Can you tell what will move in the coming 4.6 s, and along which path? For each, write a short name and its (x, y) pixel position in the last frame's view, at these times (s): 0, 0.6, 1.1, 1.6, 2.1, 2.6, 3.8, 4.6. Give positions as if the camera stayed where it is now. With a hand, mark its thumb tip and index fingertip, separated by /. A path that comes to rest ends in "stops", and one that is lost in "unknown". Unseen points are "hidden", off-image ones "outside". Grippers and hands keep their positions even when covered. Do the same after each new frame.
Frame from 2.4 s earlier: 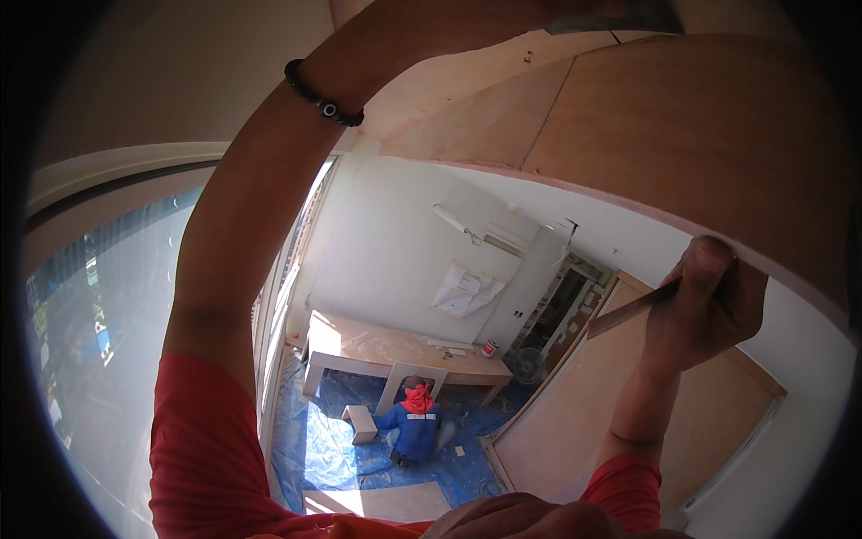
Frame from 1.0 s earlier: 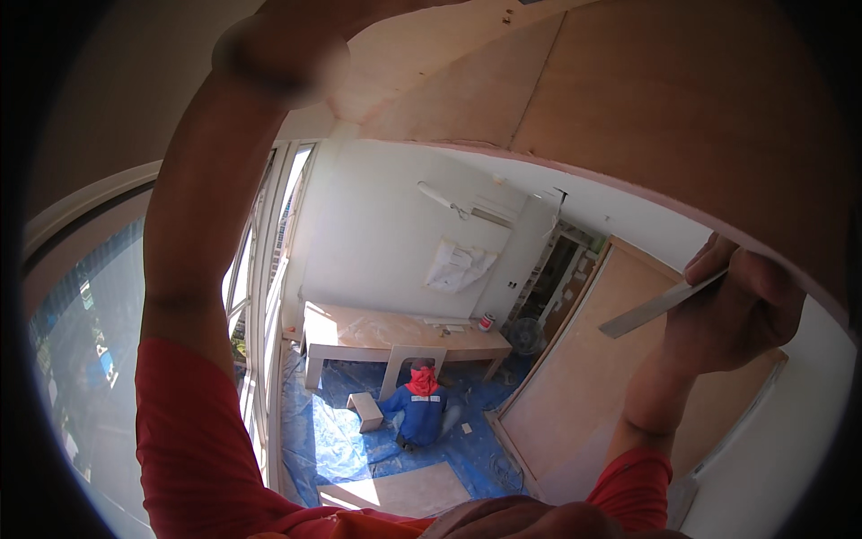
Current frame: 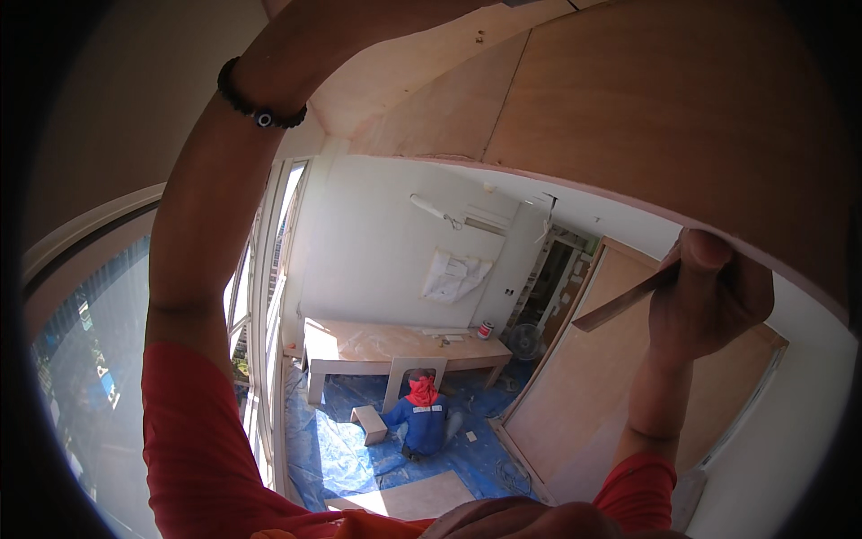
small grey metal scraper: (523, 3) (519, 27) (523, 20) (600, 13) (592, 21) (495, 28) (517, 307) (531, 307)
large dark metal scraper: (628, 298) (629, 302) (626, 301) (623, 313) (621, 322) (626, 333) (551, 397) (556, 402)
left hand: outside (513, 14)/outside (499, 40)/outside (570, 49)/outside (559, 19)/outside (500, 49)/outside (607, 7)/(593, 4) outside
right hand: (676, 239)/(705, 193) (684, 245)/(714, 201) (671, 229)/(692, 206) (654, 255)/(680, 196) (656, 253)/(681, 204) (649, 268)/(691, 200) (549, 330)/(555, 320) (561, 330)/(567, 323)

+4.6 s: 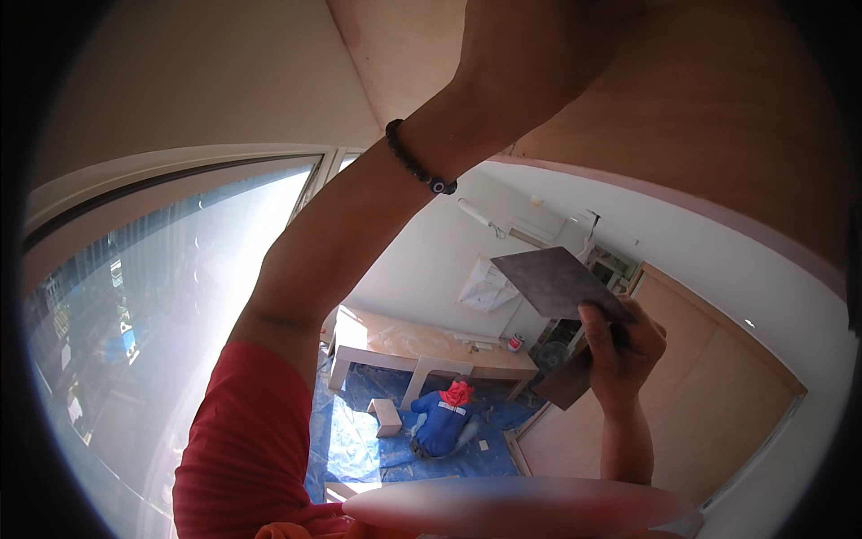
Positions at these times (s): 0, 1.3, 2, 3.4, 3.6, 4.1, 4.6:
small grey metal scraper: (555, 283) (496, 400) hidden hidden hidden (418, 504) (378, 452)
large dark metal scraper: (568, 380) (506, 451) hidden hidden hidden hidden (415, 495)
left hand: (617, 6)/(608, 4) (358, 432)/(362, 432) (322, 516)/(325, 514) (310, 480)/(310, 480) (352, 452)/(347, 444) (391, 498)/(384, 493) (370, 453)/(375, 461)
right hand: (581, 308)/(587, 303) (508, 406)/(507, 412) (467, 528)/(480, 536) outside outside (428, 507)/(430, 516) (400, 464)/(398, 469)

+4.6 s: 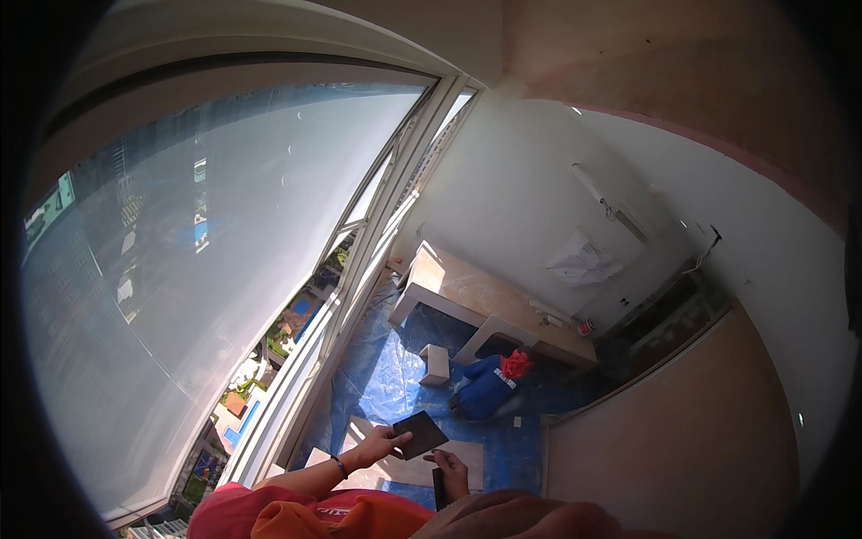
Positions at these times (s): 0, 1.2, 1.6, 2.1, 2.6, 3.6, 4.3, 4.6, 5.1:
small grey metal scraper: (419, 434) (492, 13) (522, 18) hidden hidden (349, 399) (285, 456) (266, 440) (338, 380)
large dark metal scraper: (439, 488) hidden hidden hidden hidden (450, 517) (429, 487) (415, 442) (410, 389)
left hand: (410, 434)/(412, 442) (506, 6)/(506, 14) (537, 7)/outside outside (547, 14)/(546, 23) (351, 391)/(348, 395) (290, 454)/(275, 456) (268, 436)/(261, 437) (335, 384)/(330, 387)
right hand: (437, 453)/(433, 454) (490, 489)/(475, 488) (495, 486)/(482, 485) (502, 489)/(488, 488) (497, 496)/(484, 494) (463, 498)/(448, 499) (439, 482)/(432, 477) (428, 433)/(418, 429) (429, 386)/(419, 373)

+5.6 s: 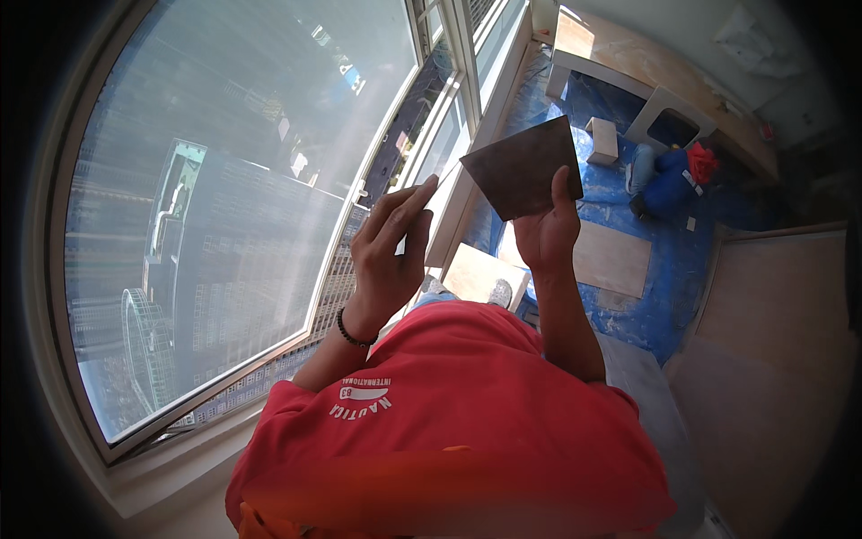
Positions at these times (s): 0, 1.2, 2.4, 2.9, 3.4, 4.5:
small grey metal scraper: (426, 209) (461, 228) (456, 219) (437, 201) (469, 230) (495, 242)
large dark metal scraper: (525, 168) (514, 190) (507, 187) (523, 189) (549, 192) (545, 171)
left hand: (424, 214)/(430, 182) (482, 259)/(494, 230) (477, 250)/(490, 222) (462, 238)/(470, 218) (488, 263)/(504, 244) (504, 269)/(519, 254)
right hand: (566, 171)/(545, 146) (567, 203)/(512, 165) (550, 198)/(505, 172) (562, 193)/(532, 166) (618, 208)/(567, 154) (591, 180)/(562, 151)

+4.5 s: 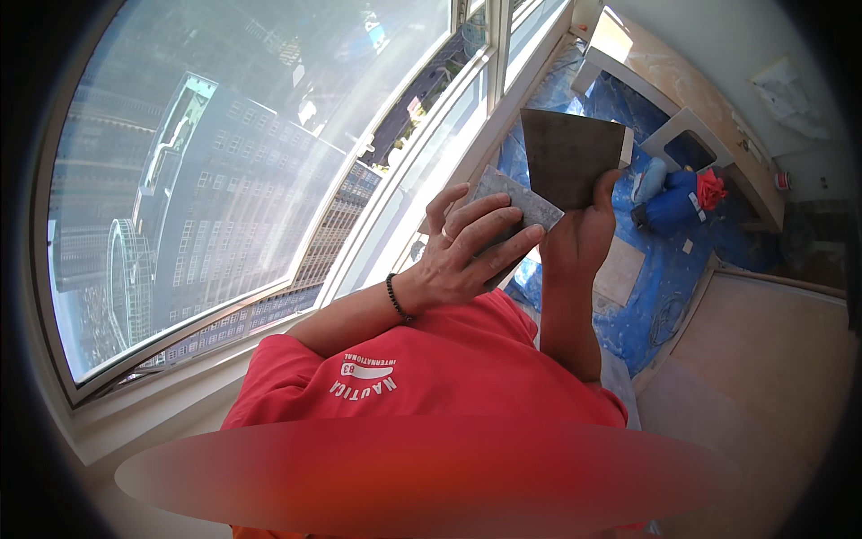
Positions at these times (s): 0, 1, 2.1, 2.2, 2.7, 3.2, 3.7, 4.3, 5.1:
small grey metal scraper: (513, 216) (485, 175) (495, 149) (505, 125) (464, 128) (445, 182) (421, 229) (322, 258) (311, 289)
large dark metal scraper: (572, 158) (561, 162) (540, 195) (520, 191) (466, 204) (556, 164) (456, 169) (320, 203) (318, 237)
left hand: (515, 246)/(537, 233) (492, 217)/(522, 186) (505, 191)/(536, 168) (501, 161)/(526, 130) (460, 120)/(507, 130) (450, 144)/(484, 162) (409, 189)/(429, 193) (281, 244)/(297, 230) (278, 288)/(280, 273)
right hand: (616, 176)/(593, 142) (606, 179)/(577, 142) (519, 191)/(511, 160) (508, 194)/(500, 157) (436, 245)/(420, 225) (546, 166)/(546, 134) (470, 162)/(465, 147) (345, 238)/(338, 233) (328, 284)/(325, 270)

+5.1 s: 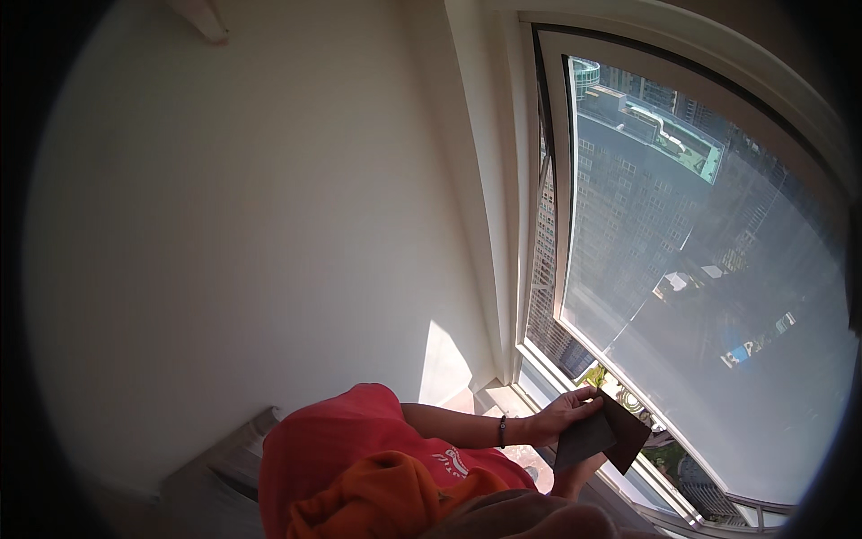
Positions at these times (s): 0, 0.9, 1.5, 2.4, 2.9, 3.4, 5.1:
small grey metal scraper: (585, 438) (531, 437) (520, 436) (527, 441) (576, 442) (593, 442) (559, 417)
large dark metal scraper: (620, 430) (549, 413) (533, 408) (548, 412) (604, 408) (634, 398) (648, 393)
left hand: (598, 401)/(609, 402) (524, 402)/(532, 400) (513, 401)/(521, 401) (520, 410)/(525, 410) (571, 411)/(578, 410) (592, 405)/(602, 404) (536, 413)/(549, 389)
right hand: (574, 430)/(586, 423) (526, 427)/(529, 412) (516, 422)/(520, 405) (519, 417)/(517, 408) (570, 413)/(574, 404) (600, 417)/(607, 408) (644, 406)/(655, 383)

